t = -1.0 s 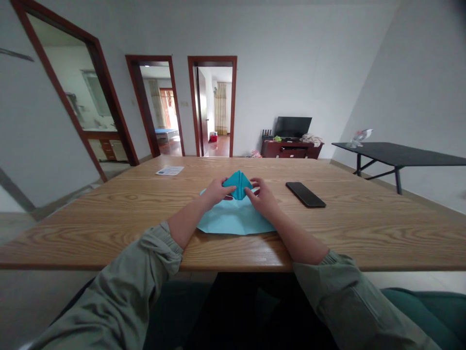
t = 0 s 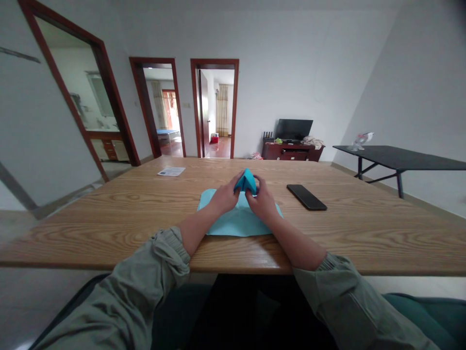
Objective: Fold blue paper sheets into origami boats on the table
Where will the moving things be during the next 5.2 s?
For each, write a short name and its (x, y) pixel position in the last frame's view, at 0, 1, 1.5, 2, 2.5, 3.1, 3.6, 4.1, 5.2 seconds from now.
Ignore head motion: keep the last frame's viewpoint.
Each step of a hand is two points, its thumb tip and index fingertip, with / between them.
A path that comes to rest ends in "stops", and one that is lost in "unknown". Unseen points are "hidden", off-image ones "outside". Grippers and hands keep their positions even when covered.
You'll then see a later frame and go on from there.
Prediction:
bright blue origami paper sheet: (246, 182) (242, 185) (246, 191) (249, 189) (248, 185) (251, 179) (245, 181) (245, 180) (244, 190)
left hand: (240, 189)/(243, 170) (240, 178)/(240, 182) (247, 196)/(247, 182) (245, 194)/(243, 182) (243, 187)/(241, 186) (247, 195)/(253, 186) (241, 184)/(237, 183) (249, 192)/(244, 181) (233, 182)/(232, 176)
right hand: (247, 191)/(252, 176) (245, 195)/(245, 177) (244, 198)/(238, 190) unknown

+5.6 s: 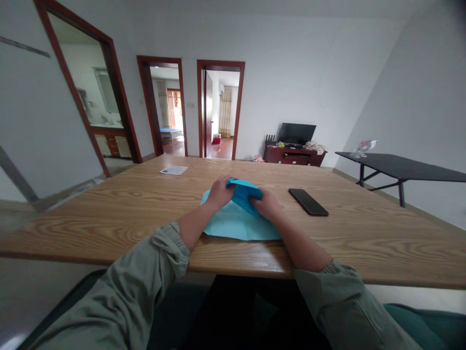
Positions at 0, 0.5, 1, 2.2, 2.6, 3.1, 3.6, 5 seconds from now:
bright blue origami paper sheet: (245, 193) (242, 189) (254, 182) (247, 180) (248, 177) (240, 212) stops
left hand: (237, 184)/(239, 182) (243, 181)/(247, 184) (253, 191)/(251, 185) (234, 177)/(230, 179) (218, 167)/(213, 165) (211, 194)/(212, 187) (240, 209)/(243, 200) (201, 193)/(204, 198)
right hand: (251, 197)/(250, 195) (245, 201)/(248, 178) (247, 193)/(247, 186) (266, 182)/(268, 185) (282, 180)/(280, 185) (267, 206)/(273, 210) (224, 193)/(223, 197) (267, 203)/(270, 200)

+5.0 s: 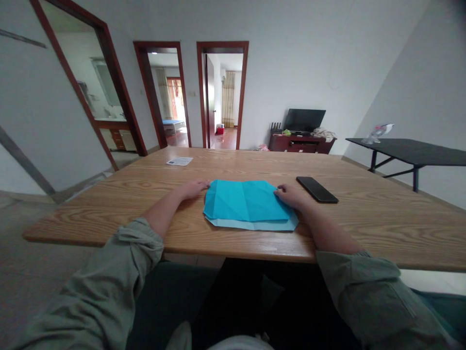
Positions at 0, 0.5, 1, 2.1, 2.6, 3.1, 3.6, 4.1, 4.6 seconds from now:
bright blue origami paper sheet: (245, 201) (246, 204) (247, 204) (245, 201) (244, 202) (244, 208) (241, 196) (246, 184) (237, 190)
left hand: (208, 183)/(211, 188) (227, 179)/(224, 180) (240, 193)/(237, 184) (236, 186)/(233, 180) (223, 183)/(220, 174) (220, 187)/(212, 188) (217, 161)/(215, 160) (223, 171)/(223, 171) (221, 167)/(223, 166)
right hand: (275, 191)/(277, 188) (269, 188)/(273, 190) (282, 179)/(283, 179) (276, 185)/(278, 180) (272, 197)/(272, 187) (272, 193)/(271, 189) (273, 182)/(268, 181) (275, 175)/(273, 175) (272, 181)/(273, 189)

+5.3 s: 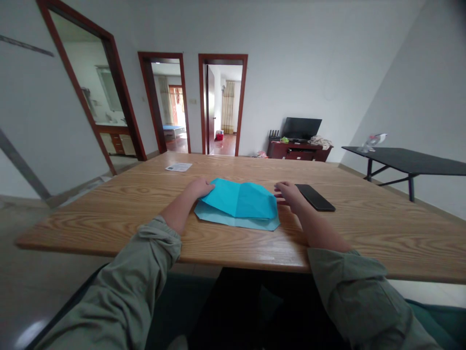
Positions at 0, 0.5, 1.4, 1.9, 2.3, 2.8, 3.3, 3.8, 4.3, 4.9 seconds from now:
bright blue origami paper sheet: (239, 199) (238, 197) (234, 201) (235, 200) (235, 194) (232, 197) (240, 195) (244, 184) (245, 193) (248, 190)
left hand: (215, 186)/(209, 191) (218, 189)/(211, 191) (224, 191)/(225, 183) (227, 199)/(227, 189) (222, 182)/(219, 170) (218, 171)/(212, 170) (222, 173)/(225, 182) (229, 182)/(232, 177) (233, 186)/(234, 189) (232, 199)/(232, 175)
right hand: (275, 186)/(275, 186) (278, 174)/(276, 171) (239, 200)/(242, 189) (247, 193)/(247, 187) (248, 192)/(244, 186) (246, 194)/(245, 196) (252, 188)/(248, 185) (255, 180)/(253, 179) (257, 185)/(253, 180) (262, 185)/(257, 179)

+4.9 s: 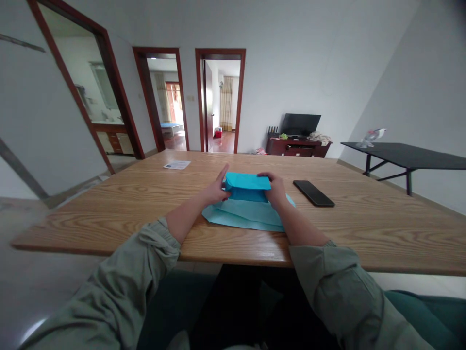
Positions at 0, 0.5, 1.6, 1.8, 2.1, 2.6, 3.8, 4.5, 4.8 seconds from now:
bright blue origami paper sheet: (247, 187) (245, 198) (247, 178) (245, 181) (243, 196) (243, 200) (242, 204) (244, 199) (244, 200)
left hand: (231, 196)/(231, 172) (229, 205)/(230, 202) (231, 168)/(230, 174) (226, 169)/(226, 174) (229, 194)/(226, 187) (240, 213)/(244, 199) (230, 208)/(225, 201) (221, 198)/(227, 197) (223, 195)/(226, 192)
right hand: (262, 182)/(257, 176) (265, 204)/(252, 196) (260, 181)/(260, 178) (265, 179)/(263, 177) (261, 195)/(260, 192) (247, 211)/(244, 196) (257, 207)/(258, 201) (267, 204)/(260, 199) (267, 198)/(263, 196)

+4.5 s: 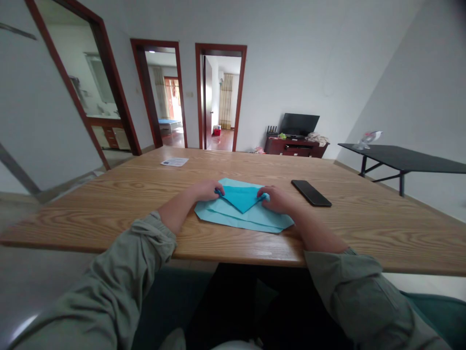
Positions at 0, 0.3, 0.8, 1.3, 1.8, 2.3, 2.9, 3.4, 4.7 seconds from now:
bright blue origami paper sheet: (242, 197) (242, 198) (242, 199) (241, 192) (241, 187) (243, 191) (242, 188) (242, 193) (242, 196)
left hand: (219, 196)/(224, 195) (221, 193)/(224, 190) (221, 200)/(228, 193) (230, 193)/(226, 195) (223, 191)/(226, 185) (222, 196)/(224, 189) (223, 196)/(224, 191) (221, 195)/(224, 193) (219, 196)/(221, 194)
right hand: (265, 203)/(258, 198) (265, 197)/(260, 194) (259, 205)/(254, 193) (255, 196)/(256, 196) (260, 195)/(259, 191) (262, 199)/(259, 193) (256, 197)/(259, 193) (259, 200)/(262, 196) (265, 201)/(263, 197)

